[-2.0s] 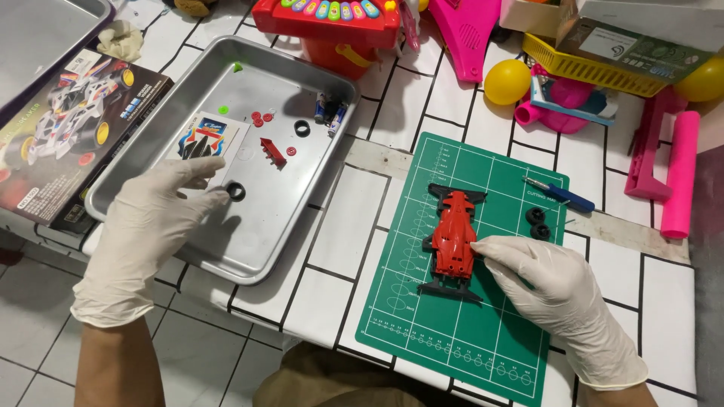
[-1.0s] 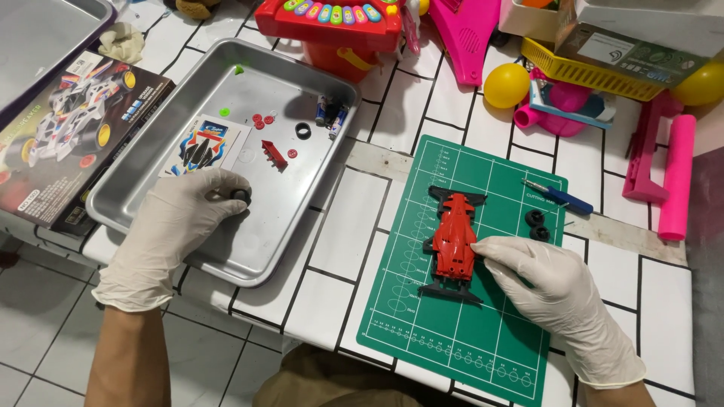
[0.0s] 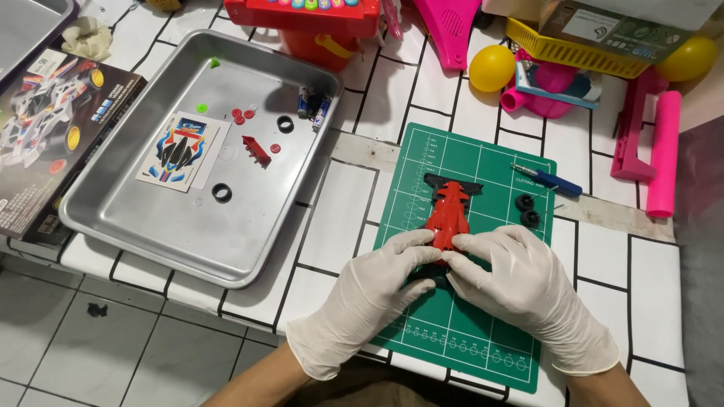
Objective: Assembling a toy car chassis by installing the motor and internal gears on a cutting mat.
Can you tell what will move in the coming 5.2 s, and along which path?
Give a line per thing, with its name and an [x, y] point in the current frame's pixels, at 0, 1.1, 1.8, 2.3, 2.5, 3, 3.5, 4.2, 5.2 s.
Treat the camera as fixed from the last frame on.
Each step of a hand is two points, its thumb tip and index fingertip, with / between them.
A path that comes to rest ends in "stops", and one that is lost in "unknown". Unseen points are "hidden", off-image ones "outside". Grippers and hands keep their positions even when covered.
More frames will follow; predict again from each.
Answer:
red toy car body shell: [448, 217] [450, 227] [430, 241] [221, 182] [228, 203] [233, 205] stops
small black body clip: hidden hidden hidden hidden hidden [448, 264] [291, 185] hidden [266, 184]
left hand: [432, 282]/[442, 254] [441, 273]/[443, 201] [421, 286]/[442, 228] [219, 215]/[197, 180] [207, 230]/[202, 192] [440, 265]/[451, 252] [279, 194]/[296, 174] [307, 121]/[309, 115] [261, 160]/[256, 135]
right hand: [445, 261]/[449, 254] [477, 238]/[473, 224] [454, 263]/[454, 247] [472, 248]/[473, 240] [475, 249]/[478, 241] [450, 276]/[458, 263] [462, 264]/[465, 249] [481, 249]/[472, 244] [487, 242]/[479, 233]

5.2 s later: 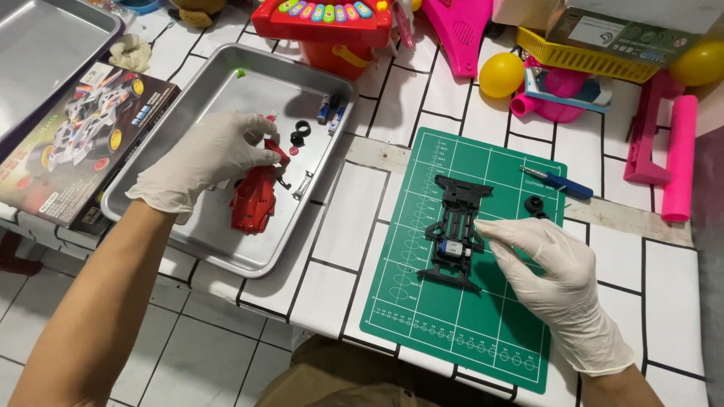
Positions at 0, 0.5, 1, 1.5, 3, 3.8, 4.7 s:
red toy car body shell: [255, 198] [255, 198] [235, 202] [173, 201] [191, 175] stops
small red spoiler: [276, 153] [243, 141] [236, 142] [229, 142] stops
black wheel with metal axle: [539, 216] [539, 216] [539, 216] [539, 216] [541, 219] [522, 238] [494, 265]
left hand: [280, 159]/[276, 136] [228, 139]/[233, 141] [250, 179]/[251, 153] [189, 164]/[215, 160] [224, 83]/[228, 75] [222, 123]/[230, 120] [448, 254]/[459, 255]
right hand: [492, 236]/[484, 227] [488, 238]/[483, 229] [487, 239]/[481, 231] [486, 241]/[480, 230] [547, 216]/[546, 202] [524, 252]/[519, 228] [499, 273]/[491, 266]

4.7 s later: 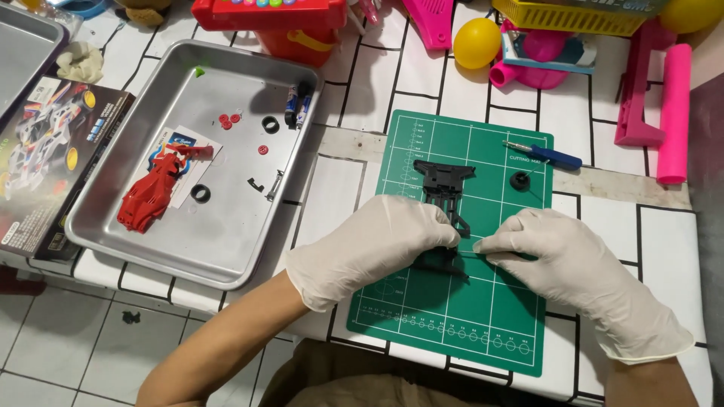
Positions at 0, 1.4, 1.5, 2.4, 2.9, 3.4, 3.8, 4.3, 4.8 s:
black toy car chassis with motor: [442, 211] [439, 216] [440, 214] [451, 185] [447, 184] [447, 185] [447, 188] [449, 190] [431, 166]
black wheel with metal axle: [484, 251] hidden hidden [482, 228] [477, 227] [477, 227] [482, 221] [489, 212] [496, 204]
small green gear: hidden hidden hidden [454, 222] [451, 220] [451, 219] [453, 225] [452, 227] [443, 200]
left hand: [432, 247]/[443, 247] [446, 249]/[431, 158] [445, 250]/[428, 150] [450, 227]/[448, 183] [447, 225]/[441, 180] [449, 226]/[438, 181] [454, 237]/[442, 194] [453, 240]/[444, 201] [439, 208]/[430, 168]
right hand: [489, 259]/[479, 253] [473, 256]/[463, 248] [473, 253]/[464, 245] [487, 230]/[473, 222] [479, 234]/[469, 220] [474, 231]/[470, 227] [470, 223]/[459, 226] [471, 228]/[458, 227] [494, 220]/[489, 191]

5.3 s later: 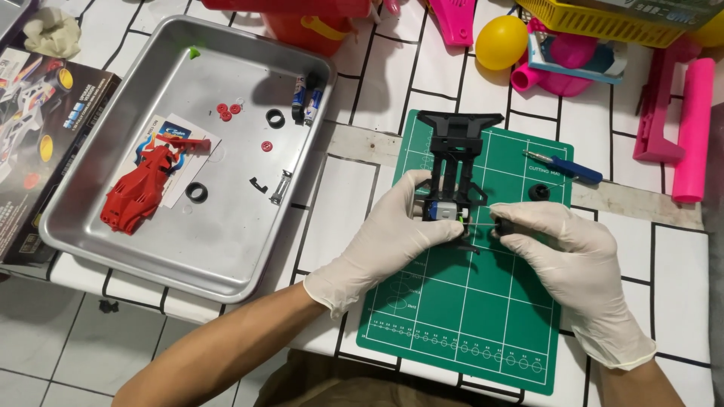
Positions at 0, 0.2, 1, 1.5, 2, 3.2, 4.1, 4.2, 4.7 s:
black toy car chassis with motor: [451, 180] [456, 183] [462, 186] [458, 185] [461, 187] [469, 190] [461, 192] stops
black wheel with metal axle: [503, 226] [496, 230] [498, 234] [494, 234] [495, 236] [496, 240] [484, 240] [482, 240] [486, 234]
small green gear: [464, 220] [465, 225] [472, 229] [468, 226] [472, 229] stops
left hand: [462, 229]/[448, 182] [465, 232]/[451, 187] [471, 236]/[455, 187] [468, 235]/[454, 190] [472, 236]/[455, 192] [475, 242]/[458, 195] [475, 243]/[459, 201] [473, 243]/[457, 200] [474, 242]/[458, 195]
right hand: [501, 238]/[502, 208] [495, 244]/[498, 215] [491, 249]/[497, 223] [488, 251]/[494, 222] [488, 252]/[498, 226] [493, 258]/[505, 225] [479, 256]/[490, 235] [476, 256]/[491, 234] [485, 248]/[491, 223]

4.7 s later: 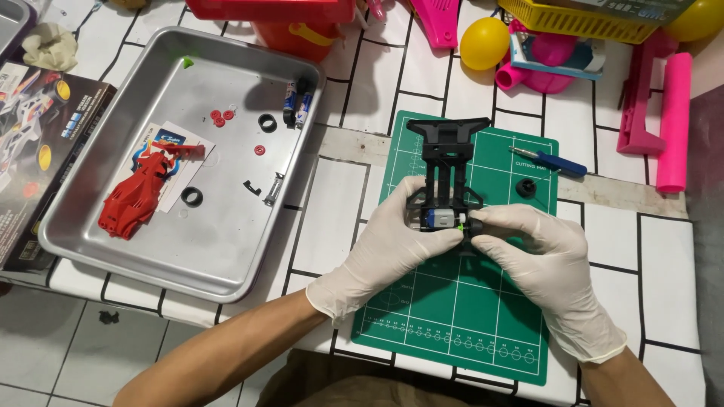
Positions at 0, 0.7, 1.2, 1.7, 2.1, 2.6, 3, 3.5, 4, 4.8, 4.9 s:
black toy car chassis with motor: [446, 184] [446, 192] [442, 185] [475, 198] [482, 201] [499, 194] [507, 190] [504, 192] [499, 192] stops
black wheel hub: [303, 85] [303, 85] [303, 85] [303, 85] [303, 85] [303, 85] [302, 89] [443, 221] [448, 224] stops
left hand: [461, 234]/[445, 191] [461, 240]/[447, 200] [448, 208]/[443, 175] [479, 239]/[471, 190] [479, 276]/[470, 189] [266, 125]/[278, 97] [288, 127]/[292, 110] [449, 235]/[454, 201] [454, 241]/[455, 208] stops
right hand: [474, 241]/[478, 217] [469, 250]/[474, 228] [509, 213]/[496, 189] [486, 217]/[475, 181] [473, 227]/[471, 195] [486, 221]/[487, 181] [485, 216]/[493, 185] [483, 217]/[494, 184] stops

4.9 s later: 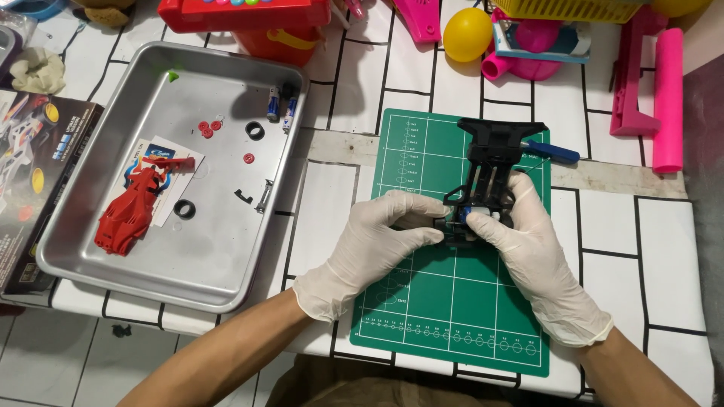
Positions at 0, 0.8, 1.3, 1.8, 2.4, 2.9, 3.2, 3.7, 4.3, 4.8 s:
black rubber tire ring: [255, 130] [255, 130] [255, 130] [255, 130] [255, 130] [257, 129] [309, 141] [439, 221] [444, 224] [444, 224]
left hand: [447, 237]/[447, 206] [451, 237]/[454, 212] [448, 237]/[443, 214] [452, 241]/[448, 218] [413, 239]/[405, 210] [264, 139]/[266, 123] [317, 157]/[320, 124] [434, 232]/[439, 206] [442, 237]/[444, 209] [443, 241]/[444, 212]
right hand: [467, 211]/[480, 179] [463, 213]/[472, 185] [465, 217]/[480, 181] [461, 219]/[474, 184] [449, 236]/[472, 185] [459, 224]/[478, 177] [458, 226]/[478, 177] [456, 226]/[485, 173] stops

